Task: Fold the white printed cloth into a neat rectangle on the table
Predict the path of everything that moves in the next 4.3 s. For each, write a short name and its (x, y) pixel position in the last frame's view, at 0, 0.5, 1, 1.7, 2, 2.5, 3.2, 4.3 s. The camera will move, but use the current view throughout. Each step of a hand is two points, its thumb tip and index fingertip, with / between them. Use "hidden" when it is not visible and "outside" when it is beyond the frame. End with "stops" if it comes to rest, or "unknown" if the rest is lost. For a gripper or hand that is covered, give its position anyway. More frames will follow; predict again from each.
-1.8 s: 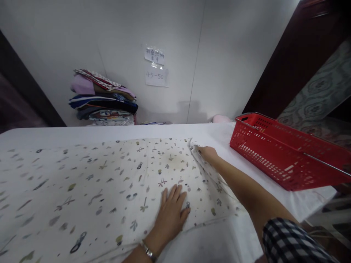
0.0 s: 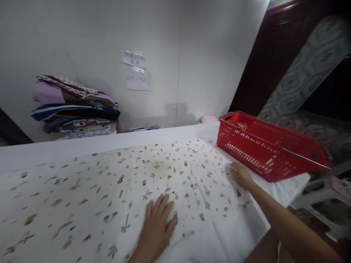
white printed cloth: (96, 205) (106, 197) (106, 208) (104, 212) (104, 208) (105, 208) (110, 206) (104, 213)
left hand: (173, 219)/(173, 204) (174, 224)/(174, 212) (164, 250)/(164, 238) (165, 248)/(163, 243) (161, 248)/(159, 245) (162, 252)/(162, 241) (153, 257)/(153, 249) (177, 241)/(179, 237)
right hand: (231, 170)/(229, 165) (262, 195)/(258, 195) (255, 191)/(254, 191) (256, 198)/(264, 207) (257, 197)/(260, 205) (261, 194)/(259, 195) (265, 194)/(263, 191) (228, 215)/(222, 212)

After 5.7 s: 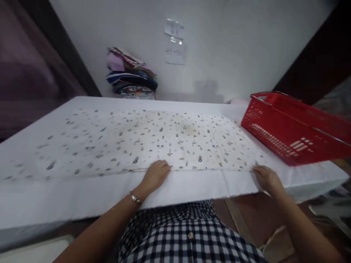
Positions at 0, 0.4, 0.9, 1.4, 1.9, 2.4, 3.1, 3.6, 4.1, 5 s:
white printed cloth: (151, 140) (149, 141) (149, 142) (147, 143) (146, 144) stops
left hand: (169, 170)/(170, 171) (165, 173)/(165, 173) (135, 173)/(138, 171) (135, 172)/(136, 176) (132, 175)/(133, 177) (117, 175)/(120, 178) (108, 179)/(110, 183) (99, 181)/(99, 185) (90, 184)/(94, 186) (68, 182)/(77, 180)
right hand: (253, 171)/(250, 170) (203, 173)/(199, 169) (159, 172)/(158, 172) (157, 172)/(156, 174) (154, 174)/(154, 175) (145, 174)/(146, 176) (139, 176)/(139, 180) (131, 178)/(132, 181) (127, 180)/(128, 181) (125, 182)/(125, 184)

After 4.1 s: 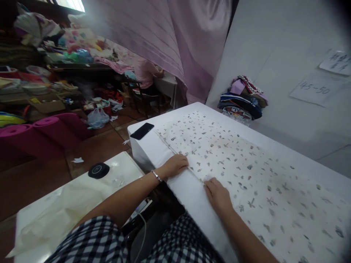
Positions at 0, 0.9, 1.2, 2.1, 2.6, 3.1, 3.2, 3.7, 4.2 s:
left hand: (188, 167)/(187, 169) (178, 154)/(180, 155) (176, 152)/(177, 154) (171, 147)/(170, 148) (168, 141)/(165, 142) (165, 139)/(163, 140) (165, 138)/(162, 140) (161, 137)/(159, 137) (156, 134)/(155, 136)
right hand: (206, 186)/(204, 186) (205, 187)/(202, 187) (207, 186)/(204, 187) (198, 187)/(194, 180) stops

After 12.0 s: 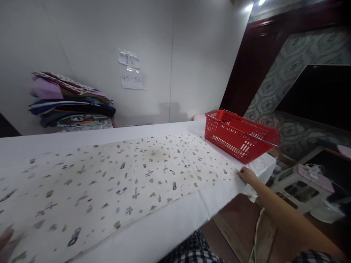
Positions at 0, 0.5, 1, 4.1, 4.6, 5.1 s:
red plastic basket: (239, 136) (239, 136) (239, 136) (224, 133) (224, 133) hidden
right hand: (239, 173)/(240, 174) (239, 163)/(239, 166) (244, 135)/(249, 137) (186, 136)/(186, 133) (165, 142)/(166, 138) (153, 148)/(153, 143)

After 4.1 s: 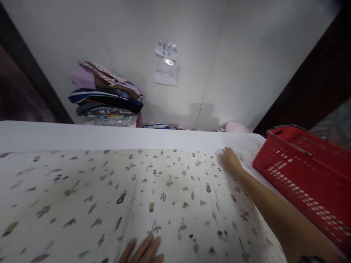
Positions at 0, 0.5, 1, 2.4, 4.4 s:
white printed cloth: (107, 212) (107, 212) (107, 212) (107, 212) (101, 232)
right hand: (221, 157)/(221, 151) (191, 160)/(192, 152) (172, 168)/(175, 158) (132, 171)/(139, 159) (136, 168)/(142, 159)

